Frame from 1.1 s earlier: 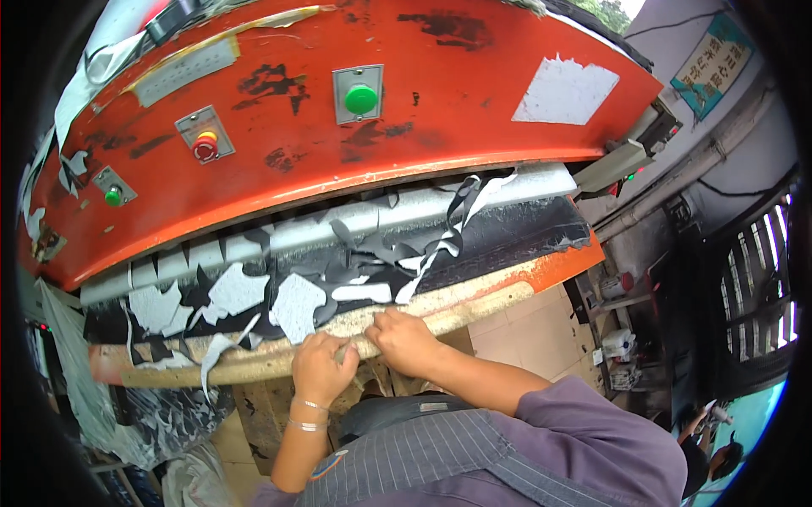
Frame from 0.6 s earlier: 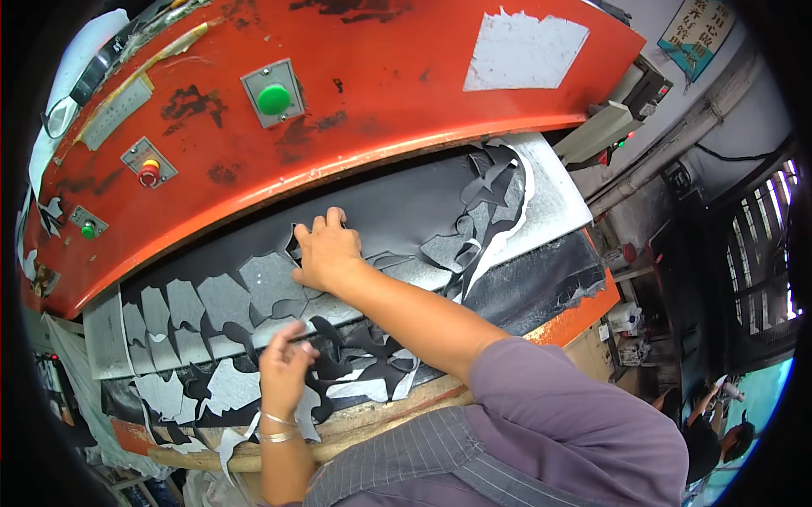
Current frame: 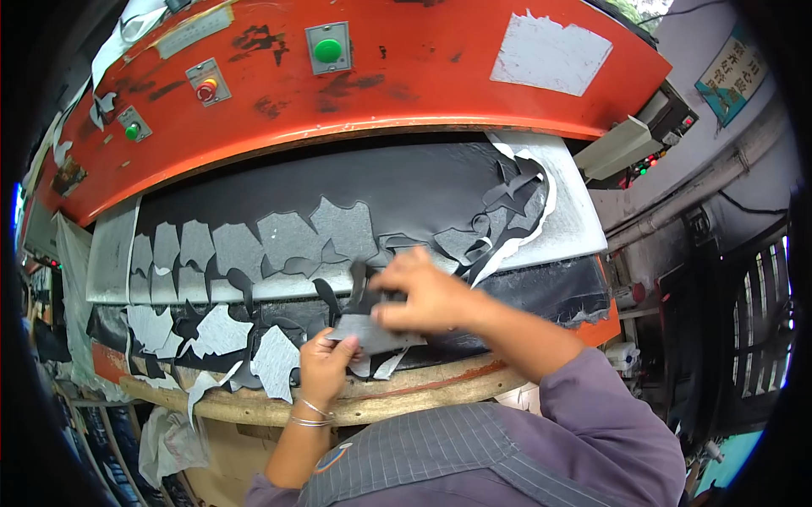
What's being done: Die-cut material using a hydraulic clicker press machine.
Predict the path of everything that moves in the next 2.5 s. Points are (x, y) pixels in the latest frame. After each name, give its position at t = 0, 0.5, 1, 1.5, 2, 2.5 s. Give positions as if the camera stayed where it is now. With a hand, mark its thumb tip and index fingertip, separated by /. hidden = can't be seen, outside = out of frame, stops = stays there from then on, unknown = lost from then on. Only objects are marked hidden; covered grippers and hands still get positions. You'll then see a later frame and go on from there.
metal cutting die: (368, 289) (401, 206) (408, 203) (410, 211) hidden hidden
grey die-cut piece of material: (367, 333) (336, 329) stops
left hand: (351, 339)/(351, 336) (376, 249)/(355, 211) (382, 238)/(363, 196) (343, 229)/(330, 195) (97, 214)/(109, 226) (353, 413)/(350, 411)
right hand: (381, 319)/(377, 287) (408, 245)/(421, 199) (418, 238)/(434, 198) (420, 249)/(446, 199) (302, 155)/(331, 134) (393, 420)/(385, 399)

